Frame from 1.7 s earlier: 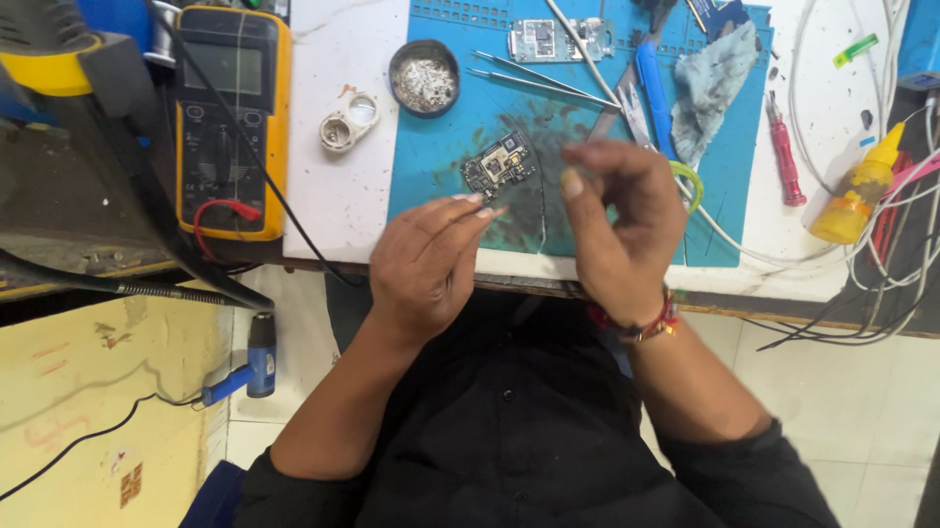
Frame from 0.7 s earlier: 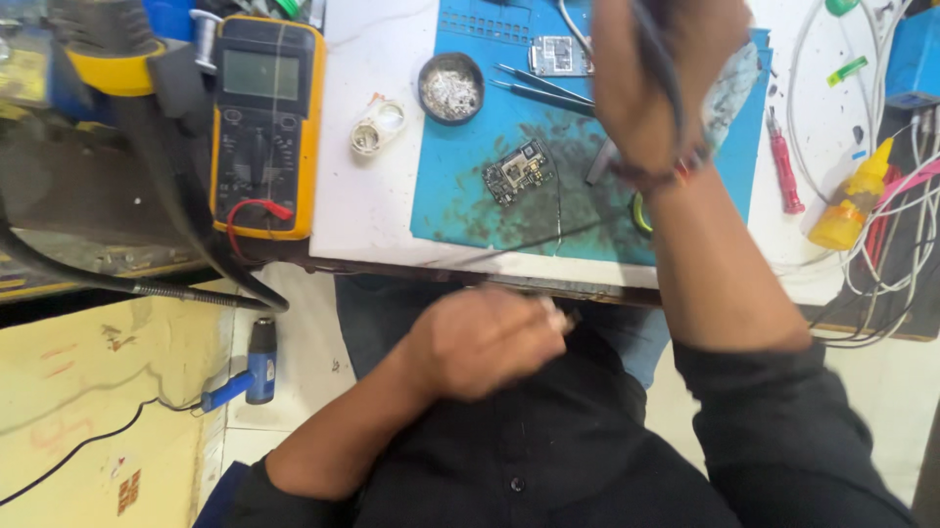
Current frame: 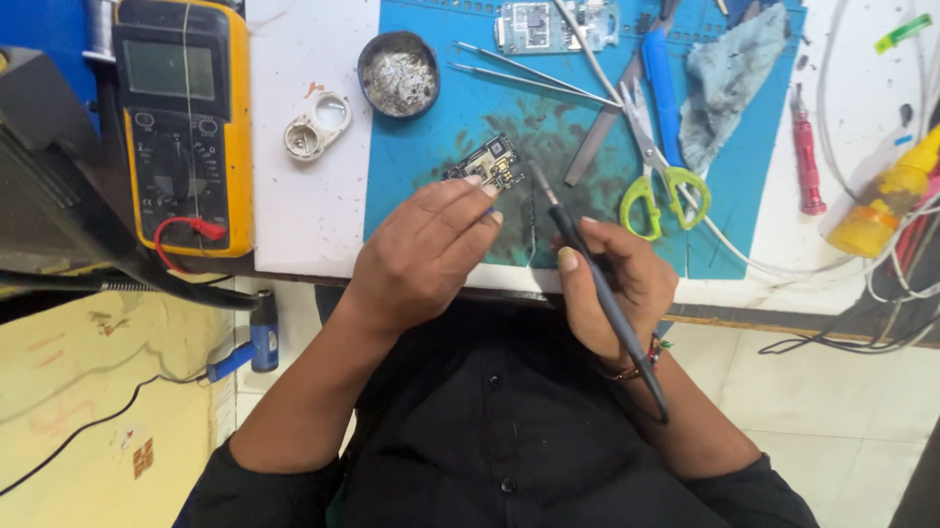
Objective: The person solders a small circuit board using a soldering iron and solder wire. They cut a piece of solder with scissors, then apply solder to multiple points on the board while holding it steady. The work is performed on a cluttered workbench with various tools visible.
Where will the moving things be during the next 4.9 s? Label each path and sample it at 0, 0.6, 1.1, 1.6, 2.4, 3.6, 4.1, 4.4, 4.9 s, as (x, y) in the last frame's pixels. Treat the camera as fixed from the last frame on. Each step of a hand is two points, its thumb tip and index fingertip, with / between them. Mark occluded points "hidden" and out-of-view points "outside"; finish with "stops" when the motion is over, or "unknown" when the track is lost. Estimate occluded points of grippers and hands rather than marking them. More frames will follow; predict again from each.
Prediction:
dark grey soldering iron: (593, 276) (579, 295) (578, 296) (572, 296) (567, 296) stops
small purple solder spool: (485, 216) (460, 221) (438, 226) (445, 221) (444, 221) (446, 223) (449, 225) (452, 227) (457, 232)
left hand: (481, 234)/(491, 215) (482, 243)/(491, 225) (480, 201)/(474, 200) (479, 198)/(478, 193) (480, 199)/(477, 194) (480, 203)/(479, 198) (481, 204)/(477, 197) (481, 208)/(474, 188) (486, 218)/(479, 188)
right hand: (568, 251)/(587, 229) (547, 263)/(564, 253) (551, 263)/(570, 255) (540, 267)/(560, 258) (535, 268)/(554, 258) (536, 266)/(551, 257) stops

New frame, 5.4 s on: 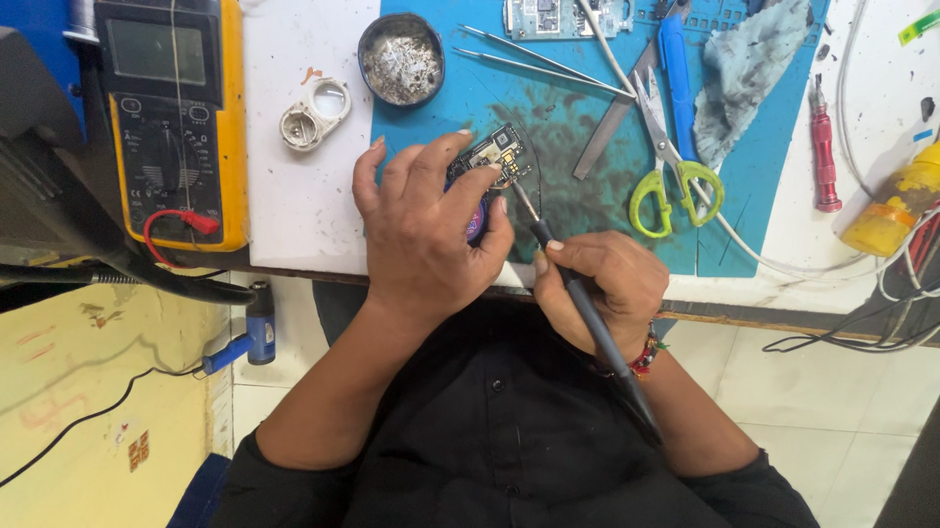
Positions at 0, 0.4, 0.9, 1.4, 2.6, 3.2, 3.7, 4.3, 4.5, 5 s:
left hand: (500, 204)/(488, 175) (500, 203)/(488, 173) (502, 204)/(489, 172) (500, 202)/(488, 172) (506, 222)/(479, 182) (516, 234)/(486, 190) (519, 233)/(487, 193) (513, 230)/(488, 184) (510, 228)/(487, 181) (505, 225)/(485, 178)
right hand: (542, 254)/(556, 246) (542, 256)/(557, 249) (545, 253)/(559, 246) (544, 252)/(556, 245) (562, 254)/(582, 244) (547, 256)/(566, 246) stops

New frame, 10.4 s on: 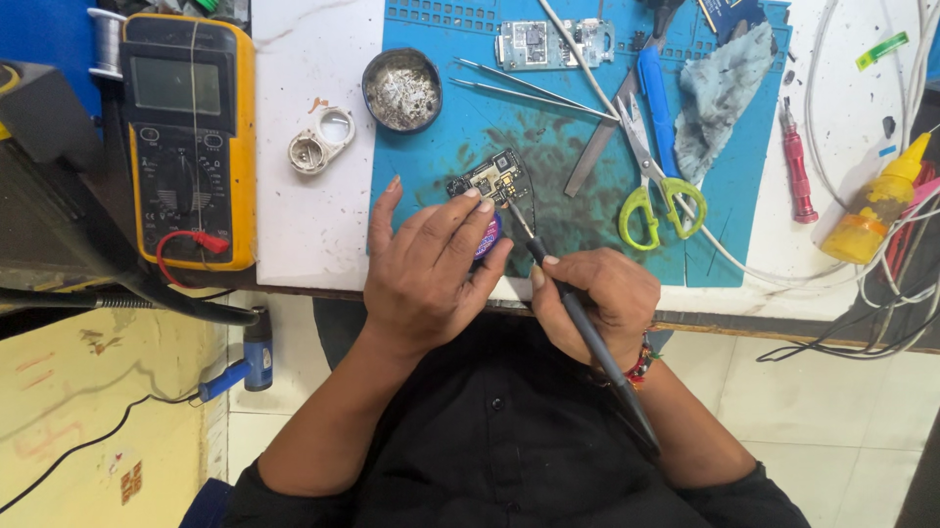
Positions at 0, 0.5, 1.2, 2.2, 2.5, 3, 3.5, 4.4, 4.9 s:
left hand: (503, 245)/(485, 206) (504, 243)/(486, 204) (497, 234)/(474, 198) (506, 237)/(480, 197) (505, 239)/(482, 198) (496, 235)/(488, 184) (496, 235)/(488, 184) (494, 234)/(489, 182) (494, 235)/(483, 177)

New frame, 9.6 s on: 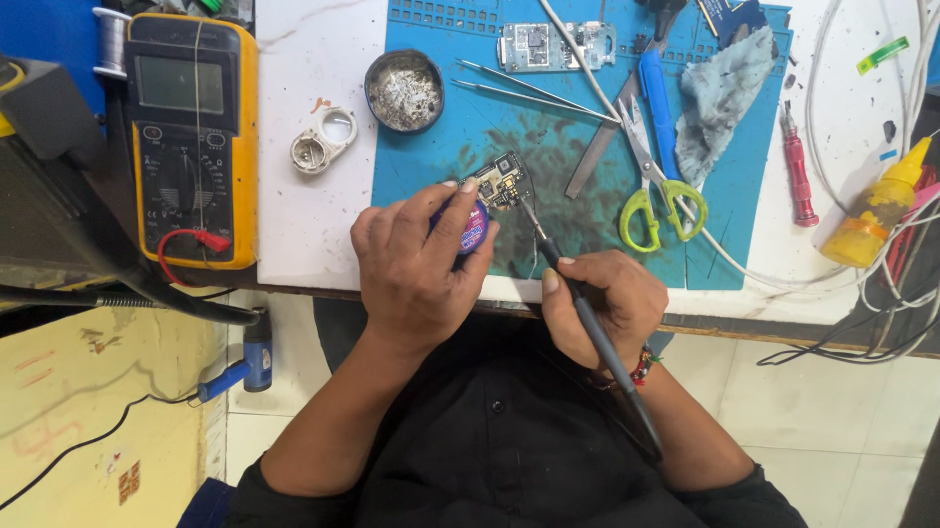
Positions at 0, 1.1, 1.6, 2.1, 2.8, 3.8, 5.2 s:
small purple solder spool: (464, 226) (468, 230) (479, 247) stops
left hand: (490, 229)/(472, 184) (500, 237)/(480, 188) (506, 247)/(486, 203) (508, 251)/(490, 190) (508, 251)/(486, 202) stops

